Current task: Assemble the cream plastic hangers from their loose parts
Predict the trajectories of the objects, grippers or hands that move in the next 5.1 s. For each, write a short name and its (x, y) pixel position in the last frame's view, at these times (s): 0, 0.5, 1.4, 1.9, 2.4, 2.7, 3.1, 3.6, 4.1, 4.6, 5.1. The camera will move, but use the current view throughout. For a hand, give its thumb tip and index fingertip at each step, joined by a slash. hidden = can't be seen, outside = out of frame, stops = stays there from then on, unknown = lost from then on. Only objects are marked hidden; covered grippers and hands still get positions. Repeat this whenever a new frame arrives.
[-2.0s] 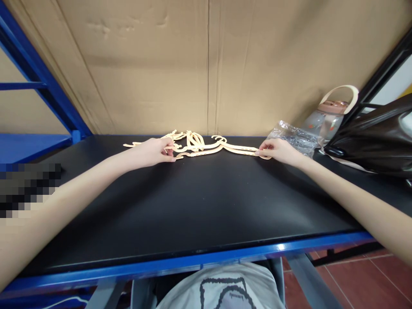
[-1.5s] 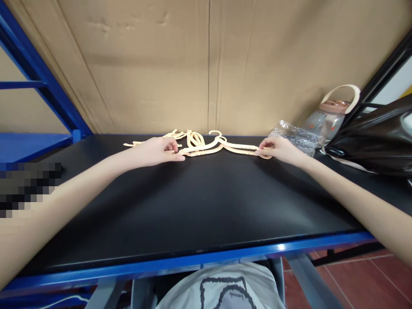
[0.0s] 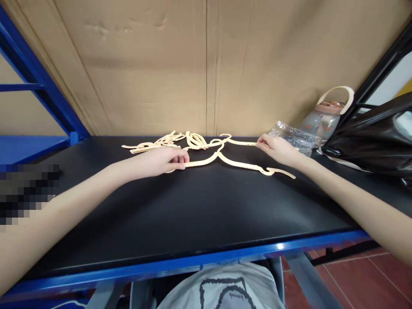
cream plastic hanger: (218, 155) (223, 157) (218, 131) (222, 156) (235, 165) (248, 170) (250, 167) (241, 171) (248, 163) (242, 164) (241, 164)
cream plastic hanger: (227, 141) (232, 133) (214, 145) stops
cream notched hanger end piece: hidden hidden hidden hidden hidden hidden hidden hidden (196, 168) (188, 176) (186, 182)
left hand: (185, 166)/(183, 169) (191, 161)/(194, 164) (173, 128)/(186, 135) (188, 158)/(194, 161) (203, 180)/(202, 176) (195, 167)/(196, 167) (190, 167)/(193, 170) (194, 165)/(198, 167) (190, 171)/(189, 180) (197, 173)/(190, 182) (202, 176)/(194, 187)
right hand: (257, 144)/(259, 147) (262, 139)/(264, 143) (257, 144)/(256, 146) (254, 166)/(264, 168) (208, 184)/(207, 175) (205, 172)/(211, 173) (207, 175)/(216, 177) (211, 176)/(215, 176) (205, 183)/(211, 181) stops

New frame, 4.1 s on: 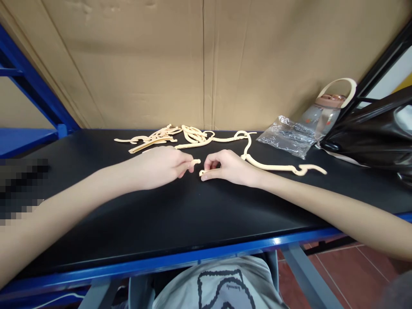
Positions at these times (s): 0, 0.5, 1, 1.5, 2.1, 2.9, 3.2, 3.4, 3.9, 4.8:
cream plastic hanger: (246, 157) (240, 159) (239, 159) (235, 159) (234, 158) (232, 160) stops
cream notched hanger end piece: (192, 162) (183, 170) (181, 176) (178, 177) (173, 186) (172, 189) (170, 186) (170, 182) (172, 187) (171, 188)
left hand: (186, 165)/(185, 175) (193, 168)/(186, 177) (198, 171)/(190, 182) (198, 173)/(187, 187) (195, 187)/(187, 198) (192, 191)/(194, 199) (189, 190)/(194, 196) (190, 186)/(194, 191) (193, 190)/(196, 196) (192, 189)/(192, 201)
right hand: (201, 178)/(207, 176) (200, 179)/(207, 176) (198, 180)/(206, 177) (198, 183)/(206, 180) (197, 195)/(206, 187) (197, 196)/(205, 188) (197, 195)/(206, 187) (198, 196)/(206, 187) (196, 197)/(204, 188) (196, 201)/(204, 191)

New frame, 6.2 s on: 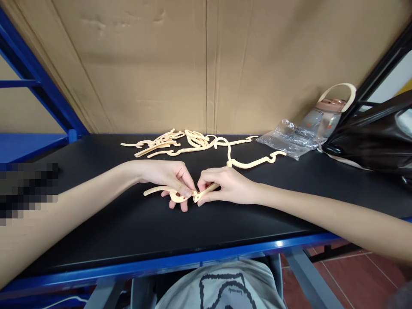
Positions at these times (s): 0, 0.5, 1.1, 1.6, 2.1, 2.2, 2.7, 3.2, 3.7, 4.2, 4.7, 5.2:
cream plastic hanger: (231, 161) (231, 161) (234, 162) (244, 166) (224, 129) (225, 128) (257, 157) (265, 176) (209, 131) (210, 144) (212, 143) (217, 151)
cream notched hanger end piece: (172, 193) (171, 194) (177, 194) (192, 175) hidden hidden hidden hidden hidden hidden hidden hidden
left hand: (193, 198)/(193, 207) (193, 200)/(193, 207) (197, 198)/(192, 202) (204, 183)/(195, 183) (189, 138)/(186, 146) (188, 136)/(186, 142) (195, 150)/(201, 146) (201, 162)/(204, 166) (175, 133)/(170, 136) (174, 151)/(176, 151) (182, 152)/(181, 155) (181, 153)/(176, 157)
right hand: (198, 205)/(206, 196) (197, 204)/(206, 193) (197, 201)/(207, 192) (200, 177)/(205, 171) (240, 127)/(246, 115) (237, 135)/(236, 129) (230, 153)/(233, 115) (230, 151)/(227, 149) (252, 136)/(252, 132) (236, 148)/(237, 147) (238, 147)/(235, 143) (237, 155)/(247, 156)

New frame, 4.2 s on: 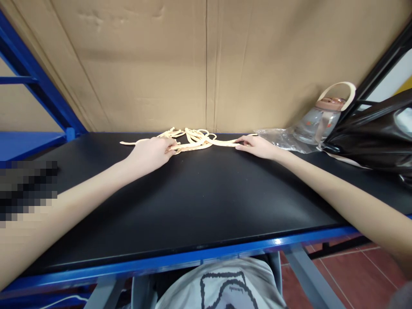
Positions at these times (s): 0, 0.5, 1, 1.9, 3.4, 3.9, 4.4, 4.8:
cream plastic hanger: (210, 142) (212, 142) (218, 149) (216, 152) (213, 147) stops
left hand: (175, 149)/(176, 150) (183, 151)/(181, 154) (182, 152)/(176, 156) (180, 162)/(176, 162) (176, 159)/(169, 161) (173, 158)/(164, 161) (172, 153)/(163, 160) (173, 151)/(163, 159)
right hand: (236, 147)/(237, 146) (238, 145)/(235, 142) (237, 153)/(247, 154) (252, 165)/(254, 161) (247, 155)/(252, 157) (245, 153)/(248, 155) (247, 154)/(252, 159) (248, 152)/(254, 156)

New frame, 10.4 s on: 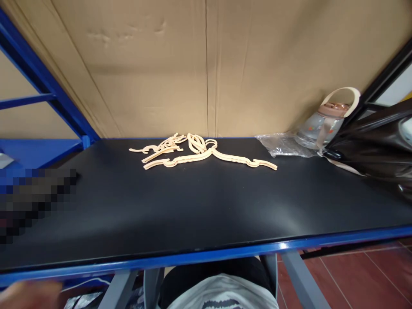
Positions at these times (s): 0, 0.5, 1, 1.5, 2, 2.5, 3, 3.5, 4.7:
cream curved hanger arm piece: (159, 154) (163, 151) (166, 149) (170, 133) (206, 186) (208, 182) (208, 182) (207, 183) (210, 197)
cream notched hanger end piece: hidden hidden hidden hidden hidden hidden hidden (165, 145) (204, 182)

